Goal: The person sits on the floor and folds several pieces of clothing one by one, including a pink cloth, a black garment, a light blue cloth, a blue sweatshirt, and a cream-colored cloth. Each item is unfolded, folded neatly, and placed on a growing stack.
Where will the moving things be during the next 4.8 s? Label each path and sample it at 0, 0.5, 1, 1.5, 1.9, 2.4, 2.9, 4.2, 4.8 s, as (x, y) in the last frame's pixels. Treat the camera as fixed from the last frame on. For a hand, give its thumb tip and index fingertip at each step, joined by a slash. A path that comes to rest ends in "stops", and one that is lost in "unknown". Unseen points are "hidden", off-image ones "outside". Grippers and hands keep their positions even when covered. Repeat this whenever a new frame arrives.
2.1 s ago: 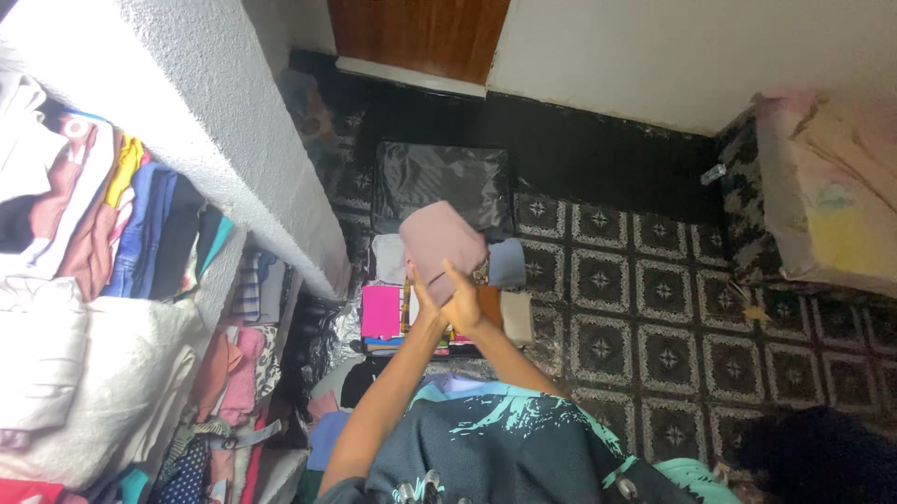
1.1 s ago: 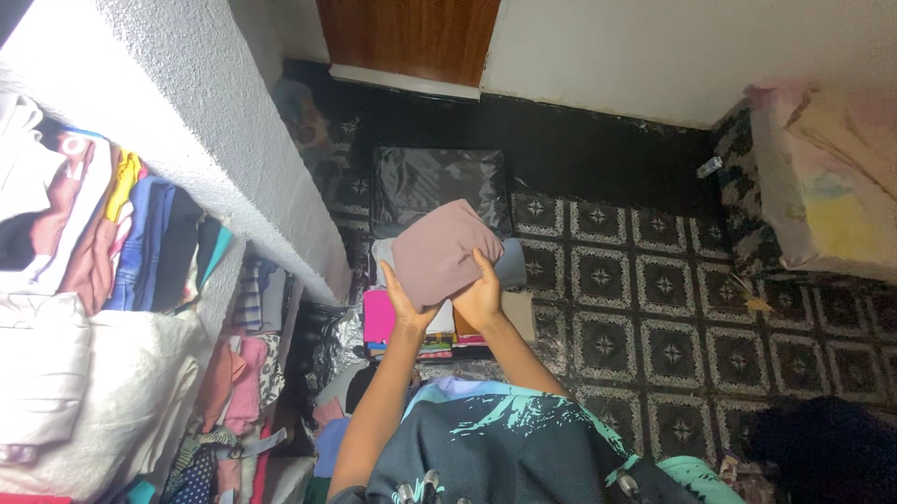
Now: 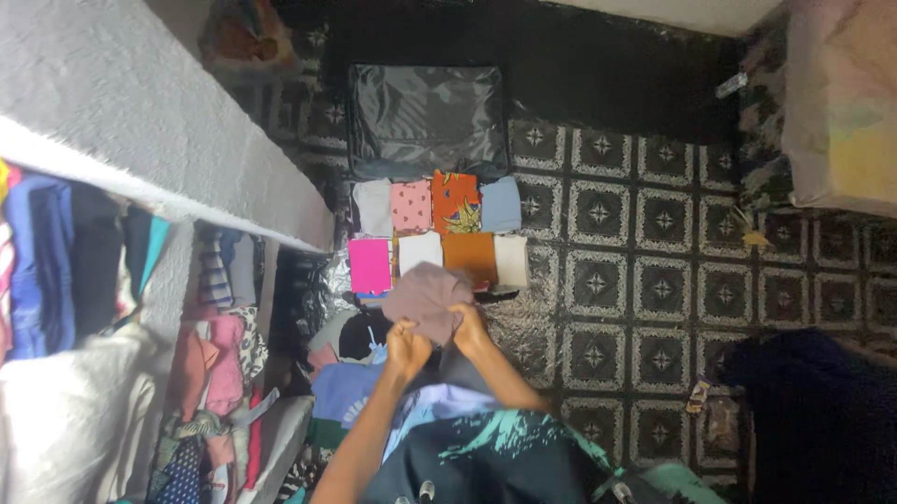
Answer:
mauve-brown garment: (428, 300) (456, 317) (482, 287) (489, 280) (485, 274) stops
left hand: (413, 320)/(426, 303) (441, 302)/(411, 291) (468, 280)/(466, 275) (467, 266)/(465, 269) (471, 251)/(456, 246) (474, 260)/(463, 242) (476, 253)/(461, 236) (479, 265)/(470, 246) (477, 266)/(470, 251)
right hand: (450, 305)/(444, 292) (474, 309)/(464, 306) (493, 281)/(491, 265) (492, 265)/(503, 265) (473, 258)/(476, 241) (484, 254)/(483, 245) (484, 261)/(477, 244) (489, 258)/(507, 247) (492, 265)/(490, 246)

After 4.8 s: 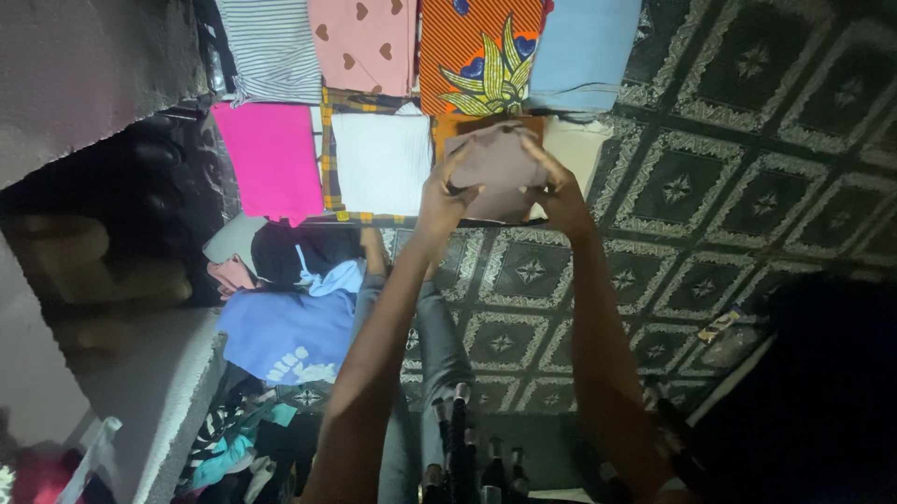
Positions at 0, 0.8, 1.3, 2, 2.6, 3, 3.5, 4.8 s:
mauve-brown garment: (495, 171) (496, 165) (498, 163) (488, 146) (449, 270) stops
pink cloth: (230, 276) (230, 276) (230, 276) (230, 276) (230, 276) (230, 276) (230, 276) outside
left hand: (482, 190)/(471, 144) (477, 142)/(453, 140) (475, 150)/(445, 138) (492, 163)/(484, 120) (489, 164)/(475, 126) (417, 282)/(415, 250) (255, 281)/(238, 273) unknown
right hand: (519, 191)/(525, 138) (533, 135)/(564, 116) (527, 169)/(530, 166) (497, 159)/(515, 126) (492, 156)/(516, 125) (484, 160)/(508, 129) (368, 227)/(381, 209) unknown

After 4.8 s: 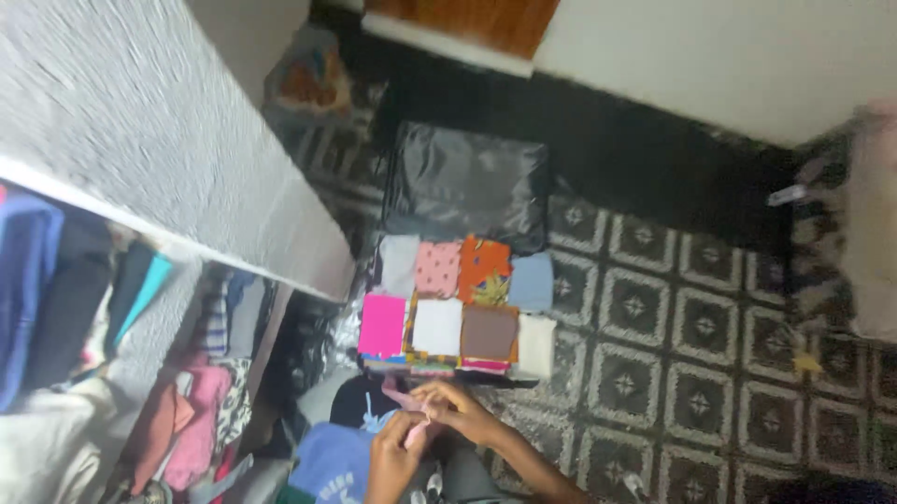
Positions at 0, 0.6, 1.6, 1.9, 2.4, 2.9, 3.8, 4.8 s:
pink cloth: (413, 413) (510, 417) (547, 343) (552, 341) (552, 344) (548, 328) (557, 326) (563, 367)
left hand: (424, 423)/(423, 415) outside/(533, 494) (460, 387)/(458, 373) (463, 386)/(463, 365) (463, 378)/(457, 365) (448, 331)/(443, 324) (462, 327)/(473, 299) (492, 313)/(521, 314)
right hand: (428, 411)/(418, 397) (574, 460)/(564, 445) (705, 362)/(718, 338) (697, 359)/(715, 342) (726, 368)/(736, 348) (738, 347)/(751, 344) (784, 346)/(767, 321) (723, 388)/(706, 395)

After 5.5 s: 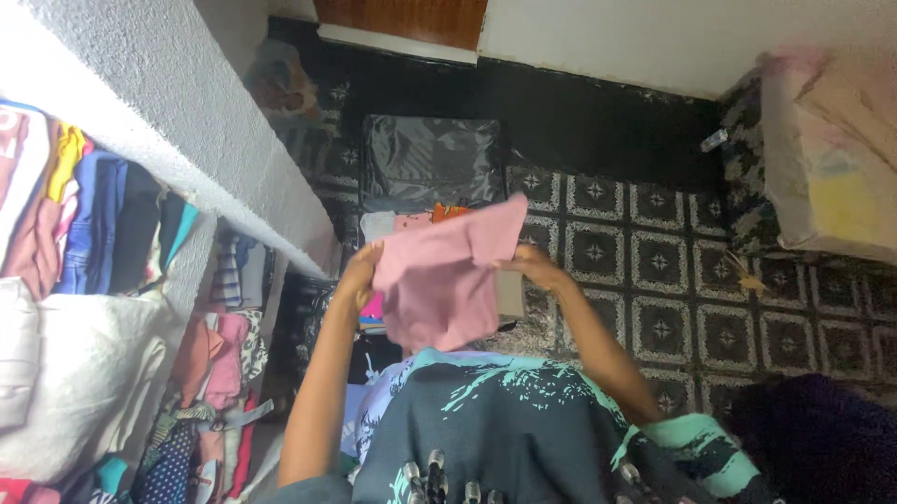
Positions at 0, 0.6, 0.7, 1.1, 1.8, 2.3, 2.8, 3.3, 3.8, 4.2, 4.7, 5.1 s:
pink cloth: (442, 273) (441, 193) (440, 192) (442, 227) (431, 249) (438, 261) (434, 217) (471, 248) (510, 287) (501, 293) (455, 253) (442, 257)
left hand: (381, 245)/(393, 244) (349, 167)/(354, 164) (347, 164)/(349, 160) (349, 191)/(345, 182) (372, 259)/(369, 242) (356, 249)/(357, 241) (345, 216)/(339, 209) (362, 233)/(363, 231) (508, 232)/(498, 203) (497, 236)/(490, 207) (442, 215)/(441, 212) (409, 215)/(405, 213)
right hand: (503, 262)/(496, 254) (528, 161)/(524, 159) (528, 158)/(525, 159) (524, 170)/(525, 164) (506, 226)/(495, 213) (514, 227)/(508, 217) (532, 191)/(540, 184) (608, 208)/(604, 189) (526, 239)/(490, 239) (516, 231)/(473, 237) (515, 266)/(489, 261) (500, 272)/(502, 253)

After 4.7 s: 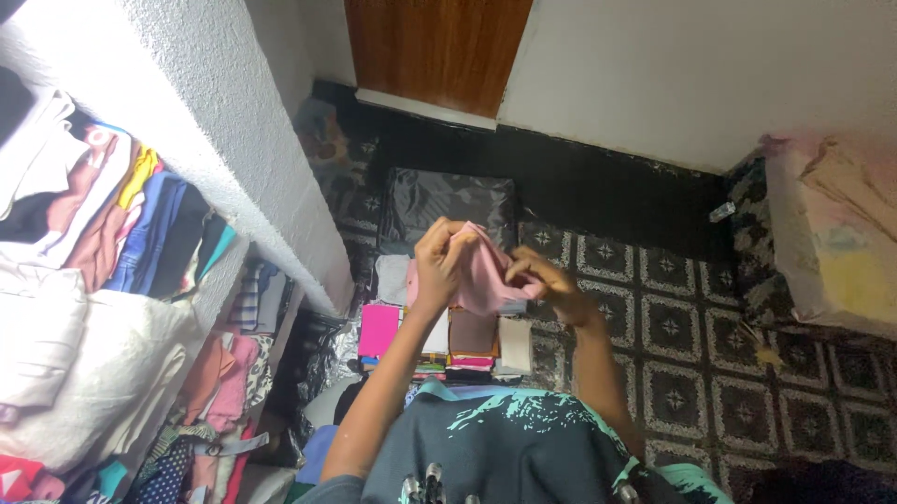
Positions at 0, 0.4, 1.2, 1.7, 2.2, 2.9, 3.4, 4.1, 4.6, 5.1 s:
pink cloth: (478, 272) (464, 275) (465, 260) (454, 275) (412, 285) (435, 261) (443, 275) (457, 269) (460, 277) (467, 279)
left hand: (471, 234)/(470, 231) (440, 231)/(436, 229) (443, 204)/(443, 211) (403, 245)/(399, 241) (421, 276)/(404, 252) (408, 271)/(439, 248) (374, 282)/(415, 255) (387, 269)/(422, 253) (418, 273)/(437, 263) (448, 269)/(468, 267)
right hand: (534, 290)/(508, 284) (516, 295)/(520, 278) (504, 268)/(474, 253) (484, 255)/(452, 245) (430, 284)/(411, 268) (475, 255)/(448, 236) (502, 268)/(474, 247) (521, 259)/(496, 240) (520, 270)/(501, 259) (519, 269)/(473, 270)

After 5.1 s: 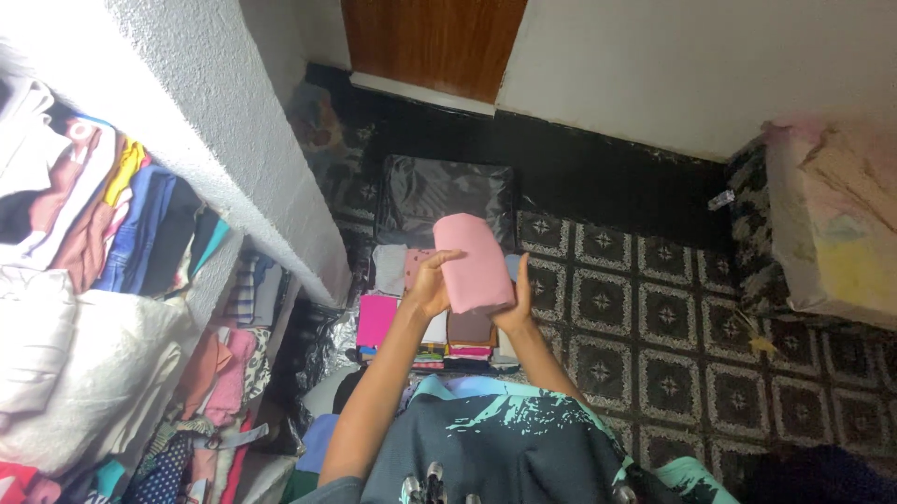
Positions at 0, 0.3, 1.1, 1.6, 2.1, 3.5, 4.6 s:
pink cloth: (474, 262) (476, 268) (468, 274) (464, 341) (457, 349) (546, 324) (543, 332)
left hand: (455, 252)/(475, 250) (474, 256)/(481, 255) (463, 291)/(464, 274) (461, 353)/(467, 350) (456, 355)/(421, 326) (495, 371)/(488, 356) (507, 336)/(510, 317)
right hand: (528, 254)/(480, 252) (512, 279)/(487, 263) (498, 280)/(482, 266) (480, 320)/(467, 321) (467, 352)/(465, 344) (552, 330)/(546, 335) (527, 335)/(538, 323)

